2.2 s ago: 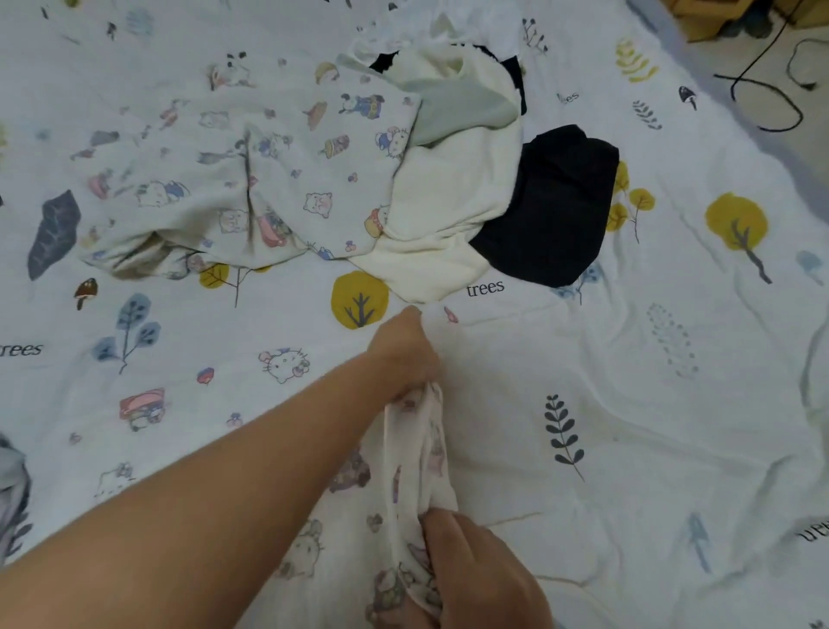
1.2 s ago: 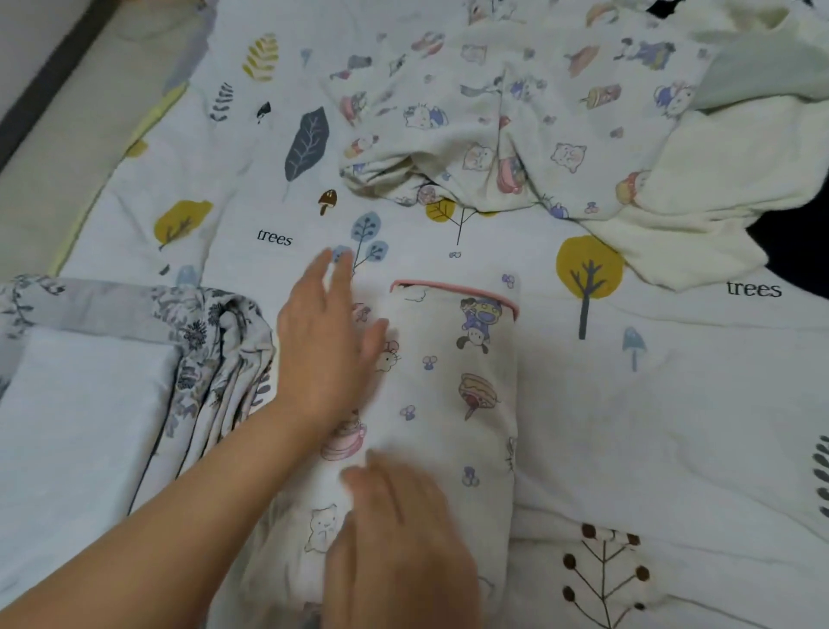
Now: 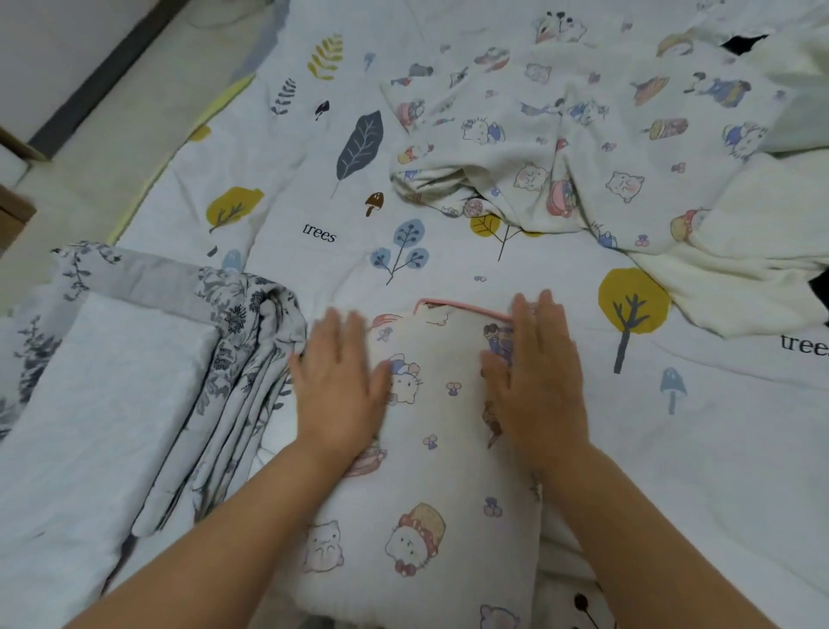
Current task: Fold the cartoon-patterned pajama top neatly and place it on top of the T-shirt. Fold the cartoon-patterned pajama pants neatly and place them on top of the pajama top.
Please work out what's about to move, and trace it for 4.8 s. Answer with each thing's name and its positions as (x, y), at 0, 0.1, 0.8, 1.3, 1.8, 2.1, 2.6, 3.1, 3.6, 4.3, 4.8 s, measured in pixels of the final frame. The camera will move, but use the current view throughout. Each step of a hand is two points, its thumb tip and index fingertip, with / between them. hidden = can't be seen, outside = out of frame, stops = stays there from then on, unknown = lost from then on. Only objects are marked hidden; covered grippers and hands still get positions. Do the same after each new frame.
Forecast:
cartoon-patterned pajama top: (414, 460) (414, 464) (412, 474) (50, 395) outside outside outside outside outside outside hidden
left hand: (389, 358)/(352, 309) (350, 382)/(295, 351) (365, 468)/(355, 426) outside/(33, 289) outside outside (86, 386)/(68, 339) (130, 357)/(125, 307) (49, 376)/(85, 347) (237, 240)/(278, 249) (571, 149)/(572, 161)
right hand: (484, 346)/(520, 289) (502, 373)/(560, 322) (458, 496)/(510, 446) (183, 460)/(263, 324) (4, 484)/(125, 399) (13, 409)/(147, 339) (86, 396)/(124, 328) (21, 574)/(106, 471) outside/(25, 521) (389, 409)/(409, 390) outside/(816, 222)

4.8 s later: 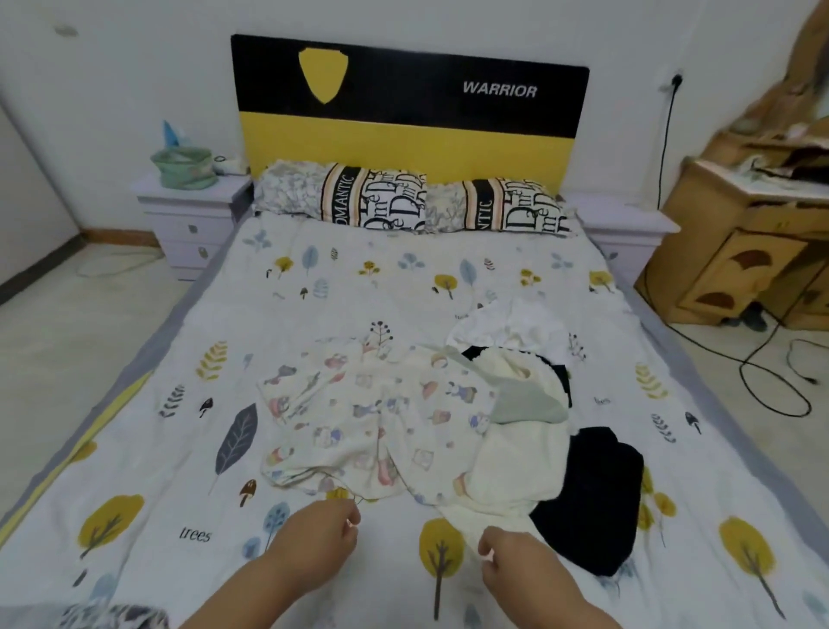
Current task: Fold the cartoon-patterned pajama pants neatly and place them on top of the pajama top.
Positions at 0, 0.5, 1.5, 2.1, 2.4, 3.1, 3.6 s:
cartoon-patterned pajama pants: (378, 418) (388, 419) (366, 427) (389, 285) (389, 288) (538, 391) (532, 443)
left hand: (355, 514)/(362, 506) (334, 440)/(328, 423) (310, 373)/(322, 373) outside unknown
right hand: (481, 545)/(473, 534) (440, 455)/(446, 422) (446, 397)/(448, 411) (621, 101)/(614, 75) unknown

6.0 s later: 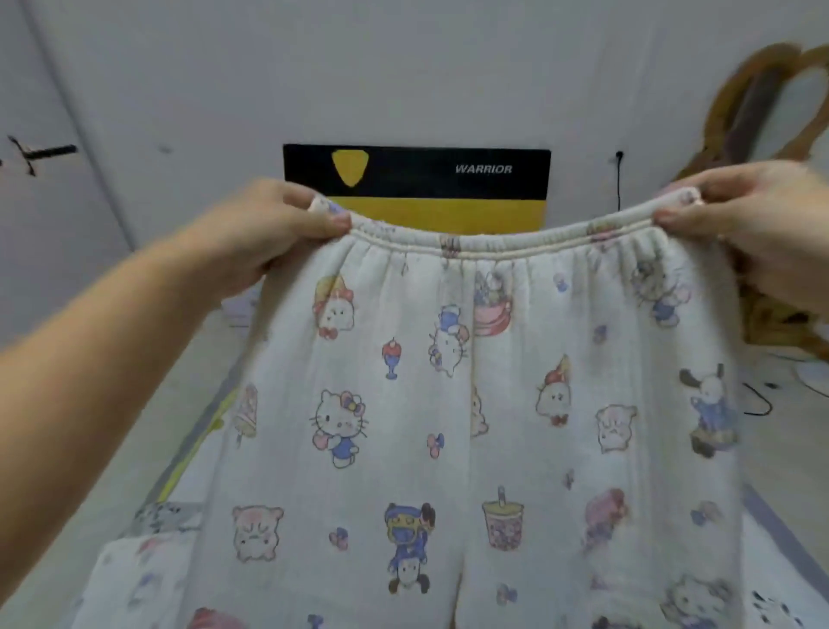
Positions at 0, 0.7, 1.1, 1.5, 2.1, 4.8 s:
cartoon-patterned pajama pants: hidden (453, 472) (448, 493) (440, 497) (440, 524) hidden

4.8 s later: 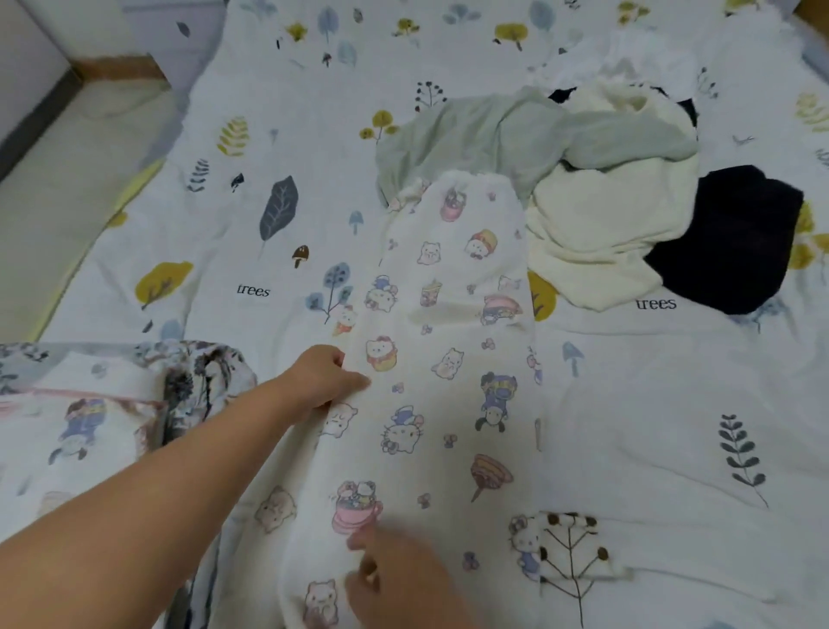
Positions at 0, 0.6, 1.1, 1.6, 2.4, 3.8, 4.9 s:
cartoon-patterned pajama pants: hidden (442, 404) (433, 380) (437, 382) (436, 381) (576, 453) (556, 460)

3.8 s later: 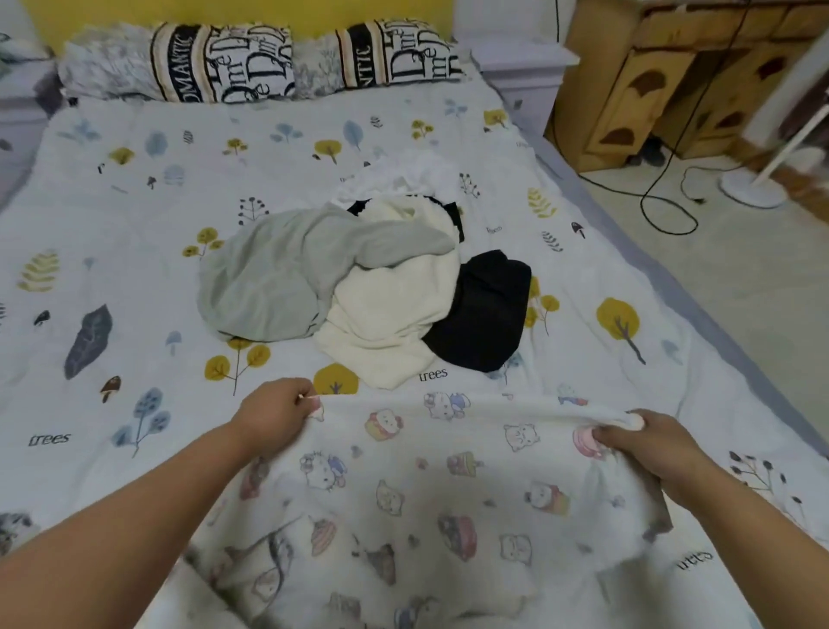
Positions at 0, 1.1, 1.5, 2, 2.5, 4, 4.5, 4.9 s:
cartoon-patterned pajama pants: (427, 506) (427, 512) (427, 512) (427, 512) (403, 520) (342, 472) (298, 464) (327, 445)
left hand: (314, 394)/(312, 410) (470, 386)/(463, 355) (466, 425)/(463, 385) (301, 472)/(310, 459) (111, 577)/(123, 534) (71, 477)/(49, 498) outside (174, 466)/(160, 426)
right hand: (595, 440)/(602, 435) (660, 391)/(687, 373) (569, 408)/(588, 380) (468, 445)/(460, 418) (285, 450)/(269, 424) (245, 401)/(266, 384) (221, 392)/(238, 375) (288, 458)/(312, 415)

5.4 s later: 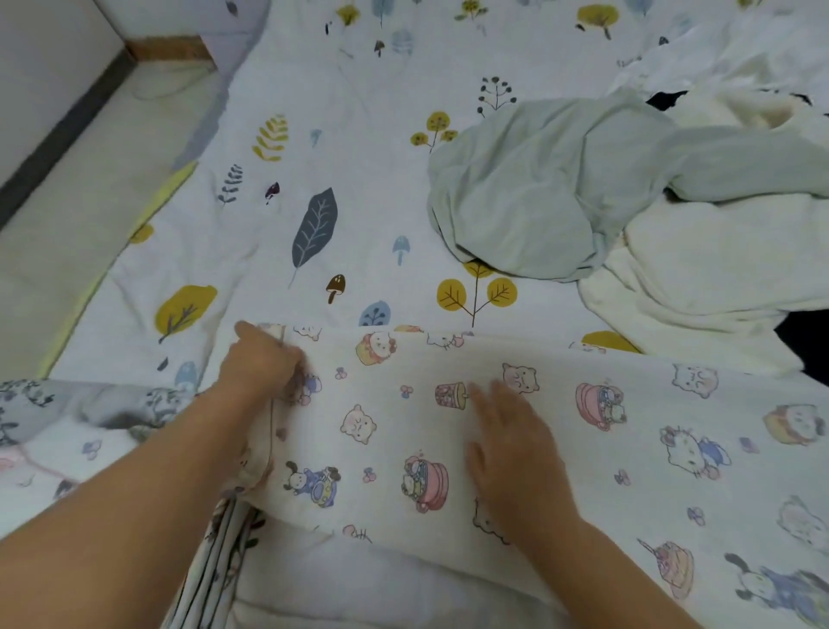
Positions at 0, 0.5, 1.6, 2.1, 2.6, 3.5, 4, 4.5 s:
cartoon-patterned pajama pants: (596, 467) (642, 476) (788, 533) outside outside outside (747, 537) (700, 523)
left hand: (290, 356)/(245, 341) (409, 340)/(388, 341) (524, 391)/(509, 364) (652, 444)/(617, 373) (721, 467)/(708, 391) outside (825, 456)/(672, 333) (704, 458)/(716, 395)
right hand: (468, 437)/(471, 380) (454, 366)/(439, 381) (802, 523)/(821, 475) (684, 497)/(740, 441) outside outside outside/(653, 592) (750, 480)/(820, 421)

